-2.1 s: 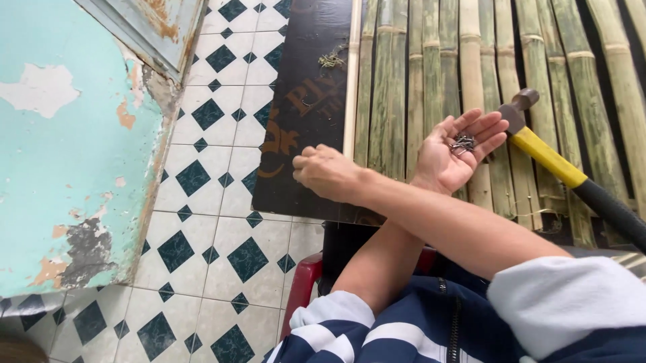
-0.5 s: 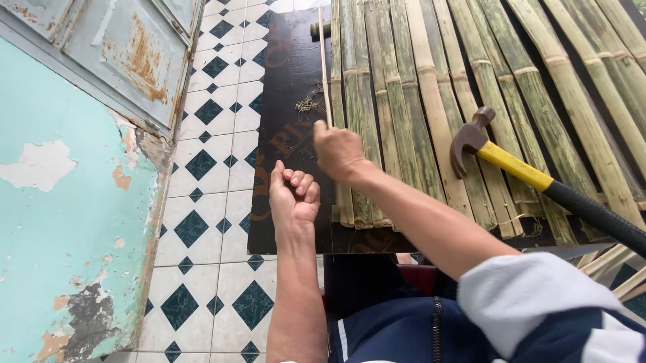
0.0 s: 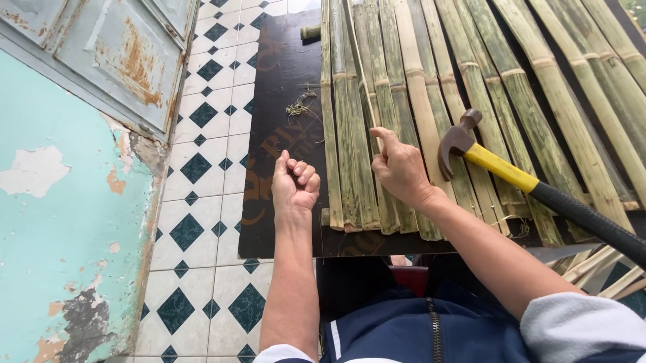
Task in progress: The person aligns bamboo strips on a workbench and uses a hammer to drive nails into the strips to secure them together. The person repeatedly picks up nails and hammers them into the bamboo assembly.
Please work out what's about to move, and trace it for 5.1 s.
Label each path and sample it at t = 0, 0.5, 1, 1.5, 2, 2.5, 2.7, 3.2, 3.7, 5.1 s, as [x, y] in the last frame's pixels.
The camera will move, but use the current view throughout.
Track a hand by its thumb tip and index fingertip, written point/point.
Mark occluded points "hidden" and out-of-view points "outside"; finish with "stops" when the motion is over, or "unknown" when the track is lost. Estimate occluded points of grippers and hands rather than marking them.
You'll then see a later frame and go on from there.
claw hammer with yellow and black handle: [521, 179] [521, 179] [521, 179] [521, 179] [521, 179] [521, 179] [521, 179] [521, 179] [521, 179] [569, 165]
panel of nailed bamboo slats: [454, 89] [454, 89] [446, 109] [447, 106] [437, 108] [435, 109] [434, 108] [427, 106] [430, 107] [472, 91]
left hand: [286, 151]/[291, 166] [287, 140]/[289, 156] [310, 119]/[312, 136] [311, 121]/[311, 137] [310, 125]/[310, 139] [304, 125]/[306, 141] [304, 129]/[306, 142] [300, 133]/[304, 145] [301, 136]/[305, 147] [309, 137]/[316, 156]
right hand: [380, 159]/[371, 132] [539, 91]/[546, 74] outside [645, 87]/outside outside [637, 91]/outside [635, 86]/outside [644, 78]/outside [644, 75]/outside [578, 193]/[575, 174]

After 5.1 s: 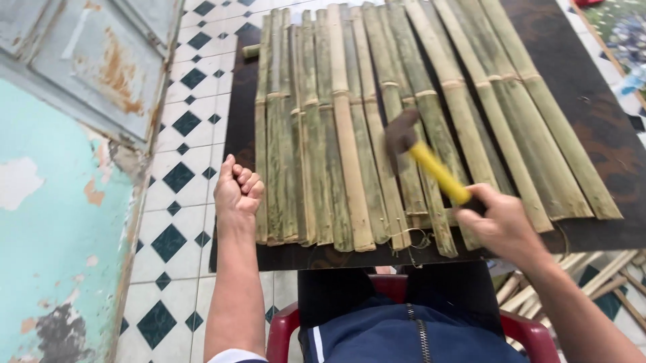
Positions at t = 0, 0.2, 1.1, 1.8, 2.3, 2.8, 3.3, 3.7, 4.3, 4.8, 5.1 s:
claw hammer with yellow and black handle: [452, 188] [529, 155] [624, 148] outside outside [489, 136] [421, 98] [408, 90] [404, 58] [418, 65] [521, 163]
panel of nailed bamboo slats: [394, 111] [394, 111] [394, 111] [394, 111] [394, 111] [394, 111] [388, 113] [377, 112] [372, 106] [371, 97] [388, 106]
left hand: [232, 155]/[237, 172] [228, 149]/[237, 168] [390, 125]/[391, 149] [403, 136]/[414, 157] [405, 142]/[418, 153] [243, 153]/[249, 156] [257, 148]/[259, 155] [244, 150]/[245, 157] [291, 202]/[278, 212] [249, 174]/[253, 176] [206, 131]/[204, 129]
right hand: [458, 213]/[460, 196] [517, 177]/[526, 171] [611, 167]/[629, 167] outside [626, 233]/outside [474, 167]/[480, 156] [412, 122]/[426, 120] [403, 117]/[413, 112] [407, 82]/[409, 76] [421, 93]/[426, 82] [492, 185]/[503, 170]

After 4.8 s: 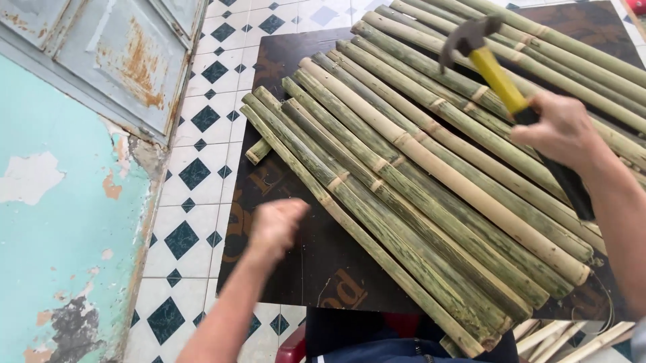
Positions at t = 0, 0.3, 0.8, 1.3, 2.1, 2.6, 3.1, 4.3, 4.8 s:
claw hammer with yellow and black handle: [516, 104] outside [625, 269] outside [644, 141] outside outside hidden [596, 231]
panel of nailed bamboo slats: [449, 131] [456, 137] [452, 140] [451, 167] [428, 148] [439, 150] [439, 150] [439, 150] [435, 123]
left hand: [307, 208]/[308, 209] [252, 150]/[249, 146] [244, 155]/[248, 156] [245, 217]/[250, 217] [272, 287]/[268, 288] unknown
right hand: [516, 136]/[520, 122] [613, 262]/[627, 245] [585, 279]/[600, 266] [626, 283]/[643, 281] [620, 165]/[628, 163] outside outside unknown

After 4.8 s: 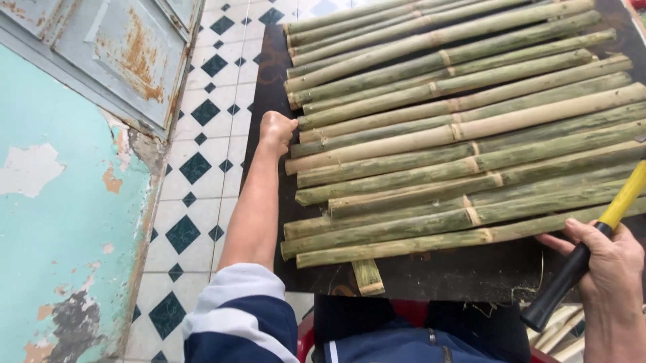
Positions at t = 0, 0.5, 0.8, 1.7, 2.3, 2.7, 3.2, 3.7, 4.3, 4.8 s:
claw hammer with yellow and black handle: [613, 216] [600, 213] [596, 212] [579, 135] [524, 105] [544, 111] [560, 117] outside outside outside
panel of nailed bamboo slats: [451, 111] [447, 113] [451, 114] [406, 134] [370, 140] [376, 143] [373, 147] [362, 137] stops
left hand: [279, 132]/[289, 127] [284, 96]/[282, 100] [279, 104]/[290, 106] [297, 241]/[299, 252] [304, 281]/[300, 304] [326, 301]/[326, 318] [331, 306]/[335, 321] [534, 217]/[544, 236] outside outside
right hand: [568, 222]/[589, 226] [559, 217]/[574, 225] [557, 215]/[573, 220] [560, 158]/[565, 154] [516, 130]/[524, 127] [534, 138]/[523, 124] [552, 142]/[540, 129] outside outside outside

